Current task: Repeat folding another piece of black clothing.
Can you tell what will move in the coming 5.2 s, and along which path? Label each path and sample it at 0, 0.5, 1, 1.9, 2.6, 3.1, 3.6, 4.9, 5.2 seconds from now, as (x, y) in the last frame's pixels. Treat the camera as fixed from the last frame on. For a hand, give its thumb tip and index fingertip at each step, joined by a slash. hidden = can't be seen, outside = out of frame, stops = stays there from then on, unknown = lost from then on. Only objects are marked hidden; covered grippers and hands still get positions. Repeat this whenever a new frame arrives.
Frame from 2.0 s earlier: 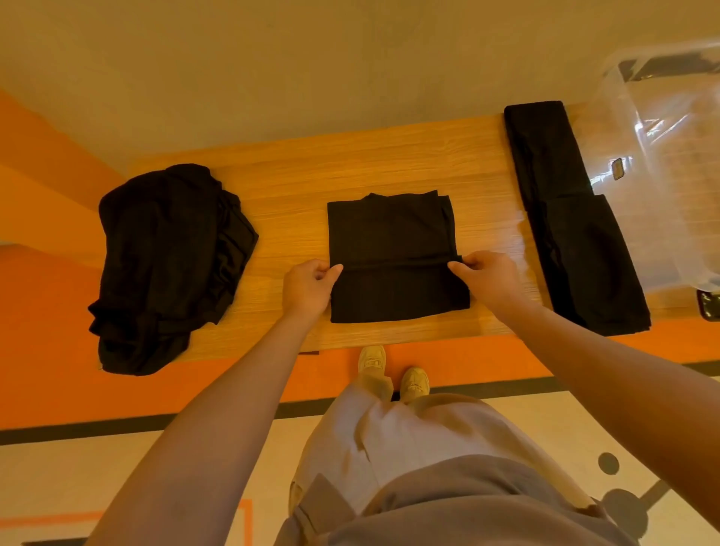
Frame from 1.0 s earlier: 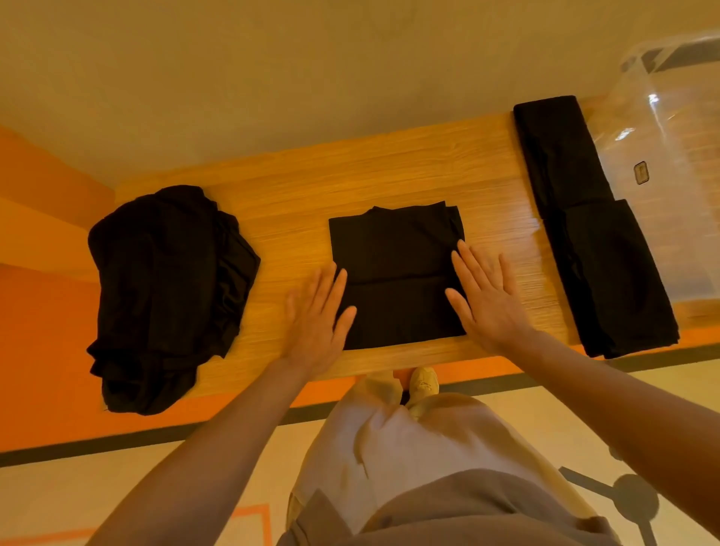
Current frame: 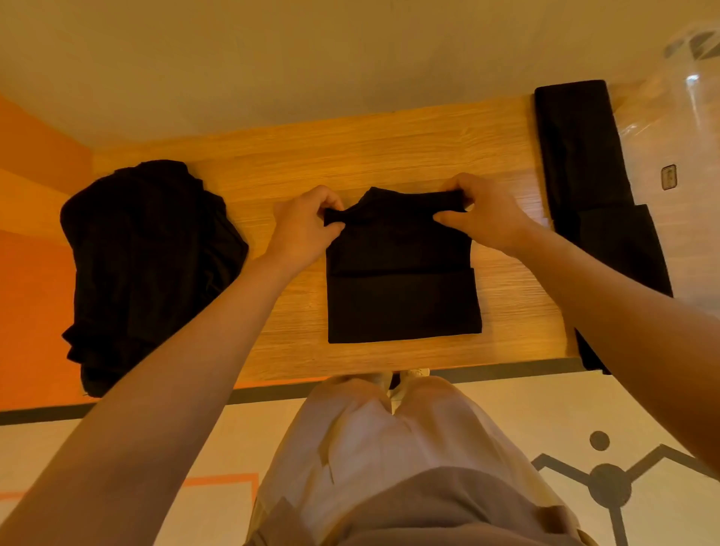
black folded garment: (402, 268) (406, 309) (407, 315) (402, 321) (478, 217) (646, 113) (680, 103) (522, 153) (522, 153)
left hand: (344, 224)/(345, 210) (326, 336)/(340, 328) (389, 295)/(382, 262) (361, 301)/(356, 277) (428, 173)/(424, 155) (592, 62)/(597, 35) (612, 63)/(609, 44) (336, 267)/(338, 242) (269, 287)/(261, 255)
right hand: (436, 213)/(436, 192) (470, 327)/(462, 313) (417, 306)/(417, 265) (448, 300)/(456, 281) (529, 253)/(537, 255) (625, 185)/(630, 197) (631, 189)/(628, 200) (384, 270)/(379, 234) (313, 280)/(307, 259)

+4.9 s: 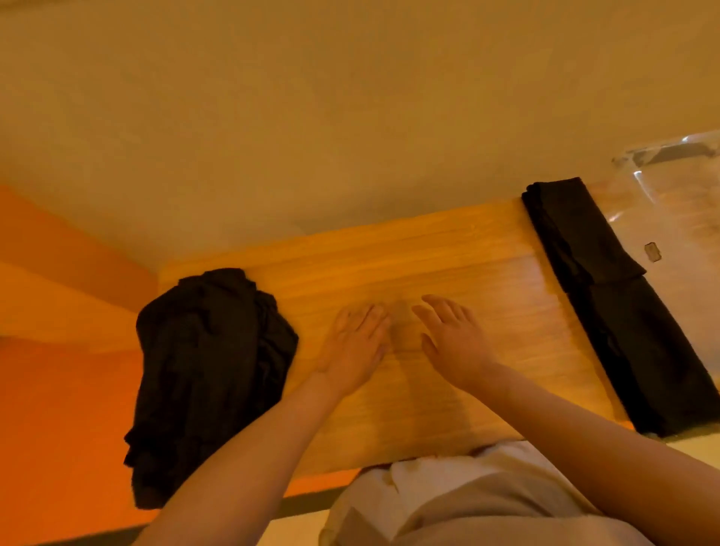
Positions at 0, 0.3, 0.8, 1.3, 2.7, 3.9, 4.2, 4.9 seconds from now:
black sleeveless shirt: (202, 371) (202, 371) (202, 371) (203, 364) (213, 344) (214, 338) (220, 333) (245, 284)
left hand: (381, 349)/(379, 326) (322, 373)/(312, 343) (261, 428)/(230, 411) (219, 449)/(219, 443) (126, 428)/(124, 409) (185, 367)/(182, 348) (125, 408)/(125, 391) (85, 290)/(108, 281)
right hand: (425, 348)/(417, 316) (362, 363)/(354, 344) (305, 401)/(276, 381) (308, 409)/(281, 393) (302, 270)/(291, 276) (289, 272)/(267, 266) (327, 253)/(307, 248) (392, 153)/(376, 152)

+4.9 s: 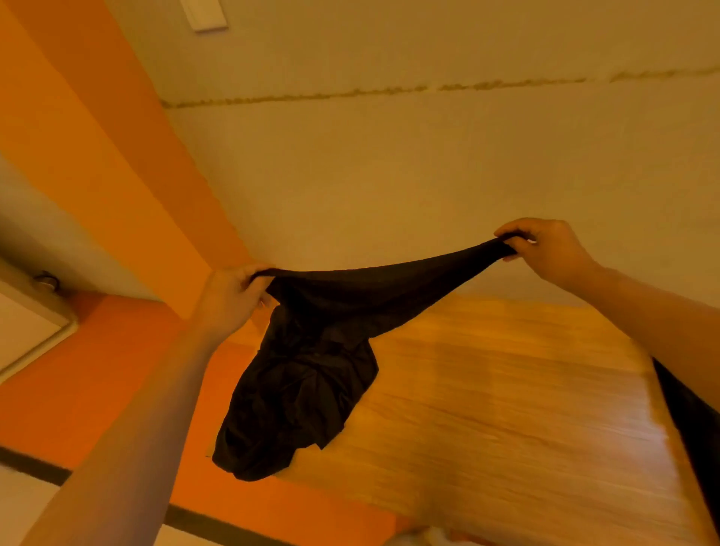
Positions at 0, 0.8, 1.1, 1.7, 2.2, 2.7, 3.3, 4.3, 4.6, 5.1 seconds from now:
black sleeveless shirt: (360, 306) (551, 147) (584, 87) (551, 197) (515, 373) (530, 442) (521, 433) (501, 415) (499, 413) (506, 408)
left hand: (269, 272)/(284, 271) outside/(399, 18) outside (399, 155)/(399, 160) (393, 405)/(398, 402) (399, 500)/(397, 492) (418, 433)/(410, 411) (419, 334)/(402, 307) (424, 317)/(404, 295) (426, 308)/(413, 286)
right hand: (511, 238)/(497, 234) outside outside outside (688, 480)/(672, 469) outside (644, 503)/(625, 481) (588, 355)/(620, 337) (579, 344)/(603, 323) (583, 337)/(599, 316)

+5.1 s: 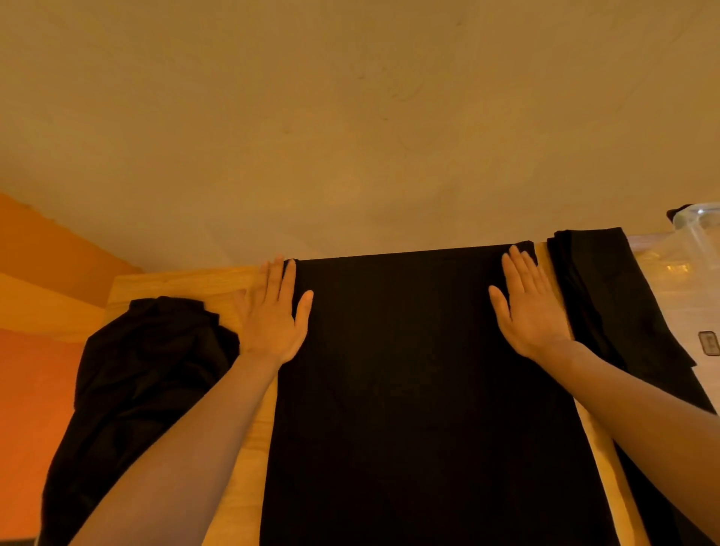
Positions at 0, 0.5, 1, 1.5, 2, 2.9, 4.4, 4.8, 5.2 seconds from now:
black sleeveless shirt: (419, 394) (417, 380) (421, 391) (428, 421) (431, 432) (419, 342) (413, 406) (417, 410) (417, 410)
left hand: (308, 291)/(288, 261) (331, 531)/(326, 471) outside outside outside (270, 281)/(272, 290) outside/(323, 494) (307, 403)/(296, 370) (305, 361)/(298, 329)
right hand: (493, 288)/(508, 255) (543, 510)/(531, 454) outside/(576, 533) outside outside (585, 276)/(580, 278) (550, 531)/(543, 473) (532, 390)/(528, 351) (518, 353)/(515, 314)

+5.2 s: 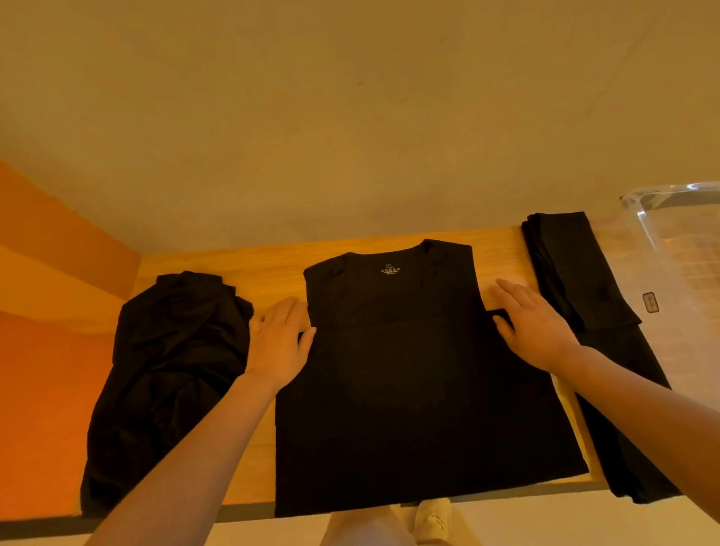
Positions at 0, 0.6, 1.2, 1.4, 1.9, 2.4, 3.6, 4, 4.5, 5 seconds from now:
black sleeveless shirt: (411, 381) (411, 381) (406, 368) (405, 366) (406, 367) (409, 356) (397, 332) (397, 330) (408, 366) (414, 380)
left hand: (311, 325)/(305, 299) (340, 285)/(326, 258) (295, 336)/(299, 324) (297, 333)/(291, 334) (285, 329)/(278, 321) (274, 295)/(269, 286) (328, 272)/(313, 245) (361, 354)/(350, 319) (327, 433)/(301, 396) (404, 485)/(386, 430)
right hand: (495, 318)/(492, 286) (471, 278)/(475, 254) (514, 313)/(511, 303) (512, 313)/(508, 305) (523, 312)/(516, 302) (533, 271)/(526, 268) (456, 266)/(468, 240) (455, 340)/(453, 309) (512, 412)/(520, 370) (493, 486)/(489, 434)

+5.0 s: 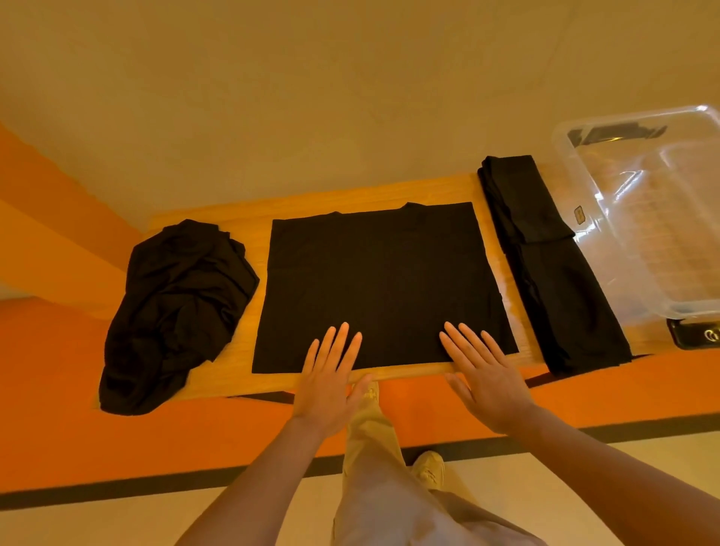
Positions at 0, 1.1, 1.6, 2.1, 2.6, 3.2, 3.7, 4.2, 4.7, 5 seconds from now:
black sleeveless shirt: (378, 288) (383, 312) (382, 298) (377, 270) (376, 230) (361, 221) (362, 226) (370, 245) (374, 249) (379, 251)
left hand: (370, 372)/(356, 333) (261, 404)/(263, 388) (234, 355)/(236, 344) (242, 236)/(241, 232) (308, 192)/(308, 191) (356, 229)/(359, 218) (352, 239)/(359, 229) (357, 227)/(353, 206) (382, 244)/(396, 226) (390, 253)/(406, 230)
right hand: (447, 371)/(446, 334) (516, 377)/(502, 359) (527, 333)/(520, 321) (501, 223)/(491, 221) (436, 181)/(435, 181) (365, 235)/(360, 223) (363, 250)/(357, 238) (387, 253)/(380, 240) (400, 249)/(391, 238) (407, 247)/(400, 235)

